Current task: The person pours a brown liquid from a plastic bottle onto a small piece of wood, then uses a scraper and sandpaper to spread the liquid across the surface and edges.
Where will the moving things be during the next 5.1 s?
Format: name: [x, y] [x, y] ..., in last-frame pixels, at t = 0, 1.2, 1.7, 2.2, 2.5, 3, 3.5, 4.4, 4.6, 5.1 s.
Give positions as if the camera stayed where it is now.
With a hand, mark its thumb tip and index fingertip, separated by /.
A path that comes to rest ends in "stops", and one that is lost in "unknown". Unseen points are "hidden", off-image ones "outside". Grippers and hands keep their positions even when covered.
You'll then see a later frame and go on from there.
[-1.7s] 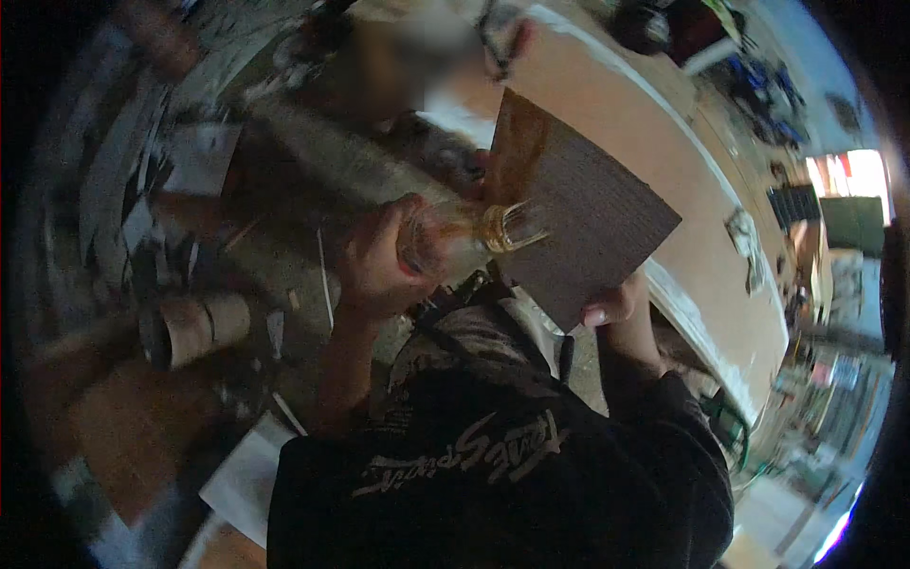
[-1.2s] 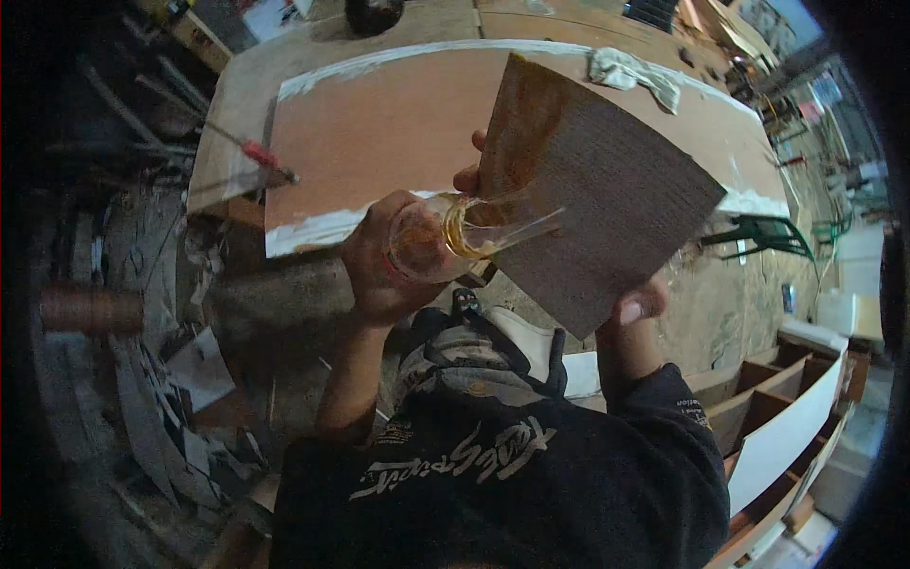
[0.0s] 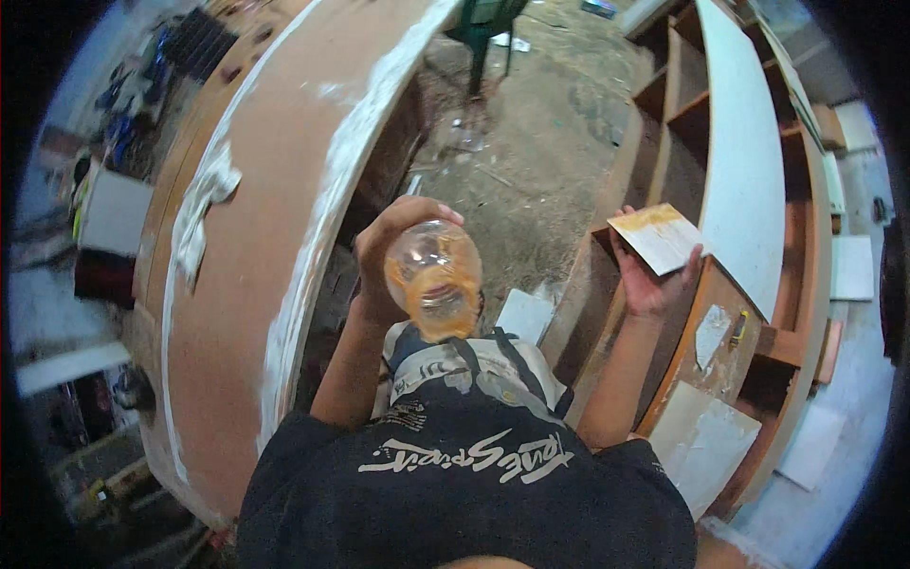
clear plastic glue bottle with red label: [434, 273] outside outside outside outside outside outside outside outside outside
square white laminate scraper card: [658, 238] [674, 70] outside outside [597, 3] outside outside [260, 10] stops
left hand: [475, 264]/[444, 211] outside outside outside outside outside outside outside outside outside
right hand: [703, 245]/[663, 204] [691, 64]/[672, 69] outside [633, 36]/[634, 42] [585, 3]/[585, 7] outside outside [257, 2]/[256, 9] [244, 5]/[244, 11] [240, 15]/[241, 21]

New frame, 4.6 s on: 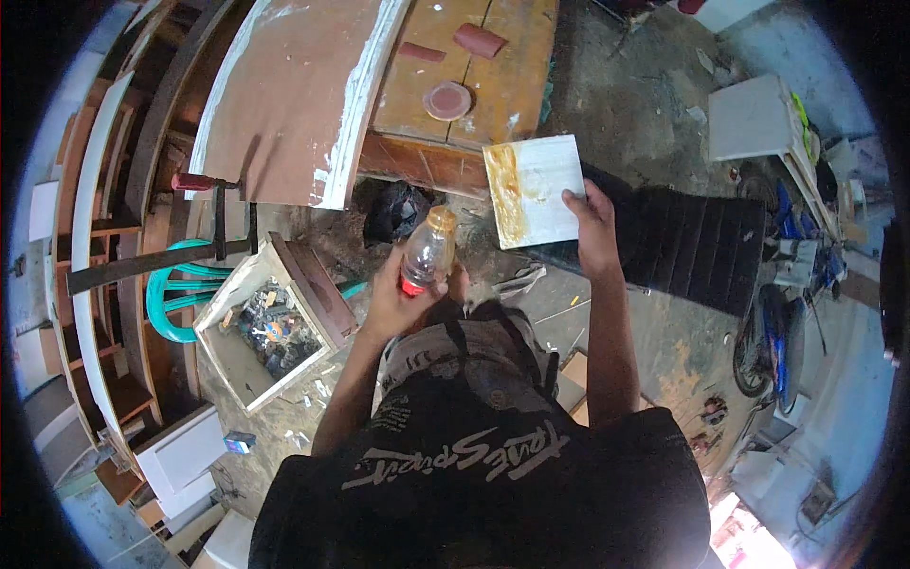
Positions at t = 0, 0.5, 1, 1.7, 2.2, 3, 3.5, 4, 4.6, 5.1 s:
clear plastic glue bottle with red label: [427, 253] [423, 186] [423, 148] stops
square white laminate scraper card: [535, 191] [477, 118] [483, 76] [507, 68] [506, 73] [505, 74] stops
left hand: [441, 280]/[424, 245] [426, 220]/[407, 171] [435, 179]/[411, 142] [440, 159]/[412, 138] stops
right hand: [562, 191]/[557, 183] [508, 106]/[502, 101] [504, 69]/[500, 65] [528, 59]/[524, 54] [526, 63]/[523, 58] [526, 64]/[524, 60] [523, 64]/[519, 60] stops

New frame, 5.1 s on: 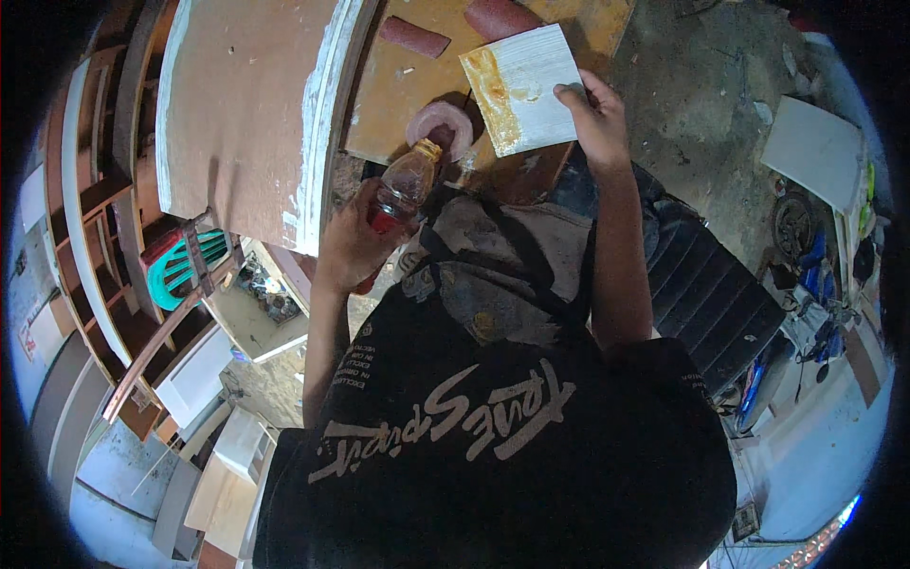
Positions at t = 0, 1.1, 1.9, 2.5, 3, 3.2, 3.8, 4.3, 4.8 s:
clear plastic glue bottle with red label: [401, 188] [405, 217] [428, 225] [435, 220] [422, 235] [418, 245] [350, 293] [418, 218] [373, 80]
square white laminate scraper card: [522, 90] [530, 122] [536, 118] [494, 123] [511, 94] [500, 107] [493, 109] [611, 148] [690, 87]
left hand: [415, 225]/[388, 179] [415, 239]/[388, 189] [425, 243]/[399, 187] [430, 238]/[404, 179] [430, 243]/[388, 191] [427, 252]/[383, 203] [381, 254]/[306, 242] [408, 238]/[368, 189] [402, 95]/[351, 68]
right hand: [557, 82]/[554, 71] [564, 121]/[563, 111] [567, 113]/[573, 103] [524, 122]/[528, 112] [542, 92]/[547, 86] [531, 108]/[536, 97] [520, 114]/[520, 99] [626, 132]/[612, 90] [723, 107]/[715, 59]

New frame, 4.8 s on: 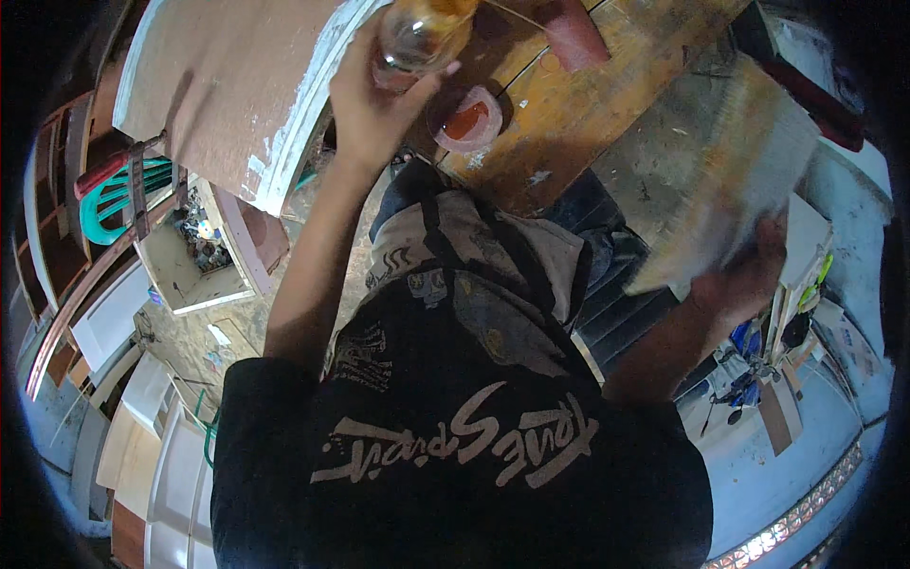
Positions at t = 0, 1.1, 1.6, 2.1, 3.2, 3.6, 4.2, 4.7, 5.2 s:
clear plastic glue bottle with red label: [419, 36] outside outside hidden hidden hidden hidden hidden hidden
square white laminate scraper card: [732, 178] [783, 364] [605, 128] [473, 124] [472, 135] [465, 111] [461, 87] [497, 74] [506, 85]
round reddish sanding disc: [466, 119] [466, 119] [466, 119] [463, 99] [469, 96] [479, 86] [472, 103] [481, 96] [484, 95]
left hand: [450, 65]/[407, 13] outside [422, 99]/[406, 47] [469, 148]/[430, 72] [444, 121]/[422, 76] [434, 104]/[422, 70] [476, 134]/[433, 89] [463, 124]/[439, 91] [459, 117]/[440, 86]
right hand: [758, 212]/[760, 163] [759, 379]/[791, 377] [643, 177]/[649, 149] [547, 159]/[511, 127] [551, 162]/[507, 132] [529, 152]/[490, 115] [521, 132]/[491, 94] [533, 121]/[526, 87] [521, 132]/[518, 99]

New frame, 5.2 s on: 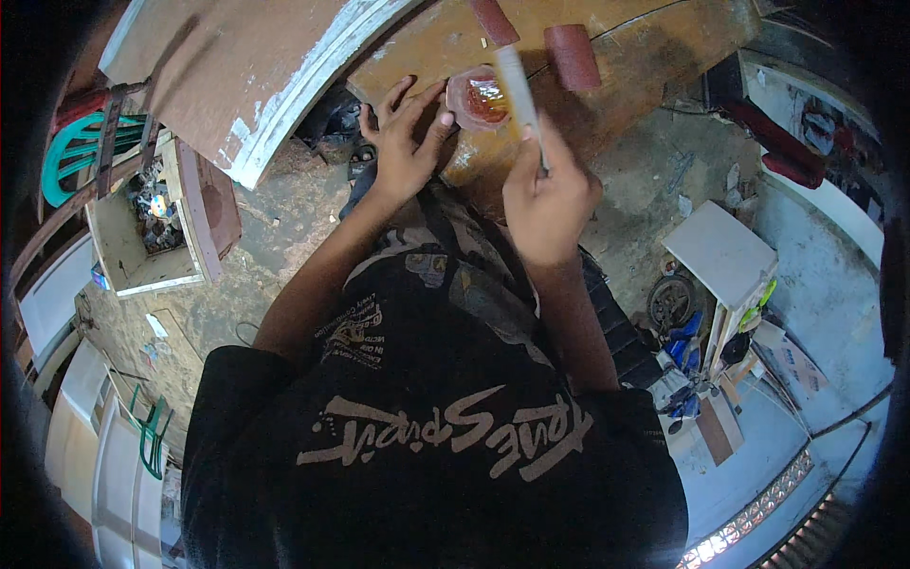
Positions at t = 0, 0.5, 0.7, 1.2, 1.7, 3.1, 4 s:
square white laminate scraper card: [518, 91] [482, 89] [536, 88] [504, 94] [472, 84] [474, 86] [526, 80]
left hand: [452, 115]/[440, 82] [454, 115]/[442, 80] [453, 112]/[443, 82] [446, 106]/[443, 82] [476, 138]/[448, 77] [453, 113]/[446, 80] [452, 105]/[455, 89]
right hand: [523, 136]/[525, 106] [498, 125]/[495, 98] [545, 107]/[551, 84] [523, 125]/[525, 103] [497, 119]/[495, 92] [501, 113]/[495, 87] [548, 105]/[548, 87]

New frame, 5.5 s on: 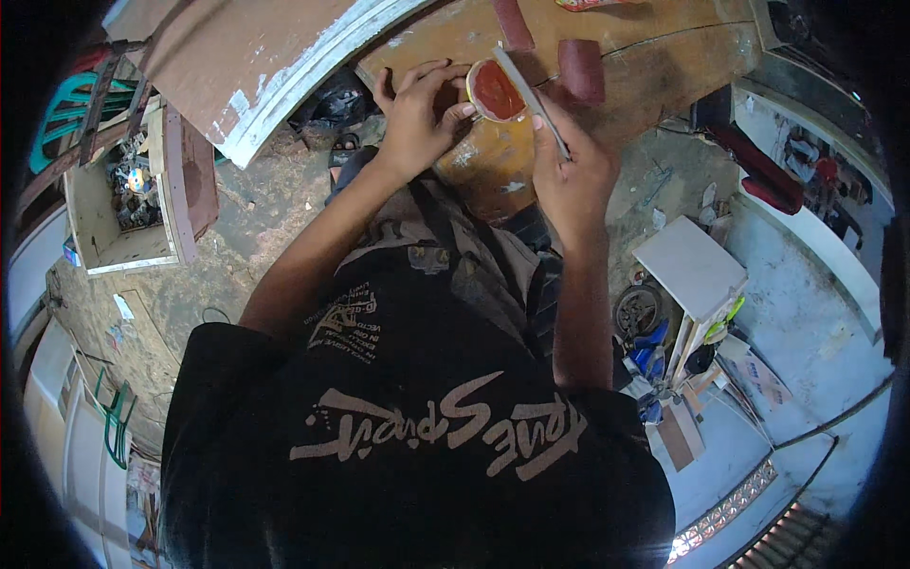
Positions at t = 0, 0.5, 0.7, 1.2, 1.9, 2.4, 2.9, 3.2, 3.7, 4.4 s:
square white laminate scraper card: [529, 100] [499, 94] [502, 102] [523, 84] [544, 92] [483, 104] [508, 77] [476, 100] [531, 79] [540, 124]
left hand: [475, 106]/[469, 69] [457, 87]/[461, 64] [450, 84]/[458, 64] [474, 123]/[454, 82] [477, 129]/[452, 82] [470, 121]/[448, 77] [465, 109]/[458, 81] [459, 104]/[452, 81] [464, 107]/[458, 90] [453, 103]/[457, 92]
right hand: [542, 118]/[540, 94] [546, 131]/[534, 108] [535, 134]/[533, 113] [550, 103]/[549, 83] [564, 114]/[566, 91] [528, 137]/[520, 113] [534, 104]/[532, 83] [523, 139]/[507, 107] [560, 105]/[557, 83] [570, 148]/[571, 126]

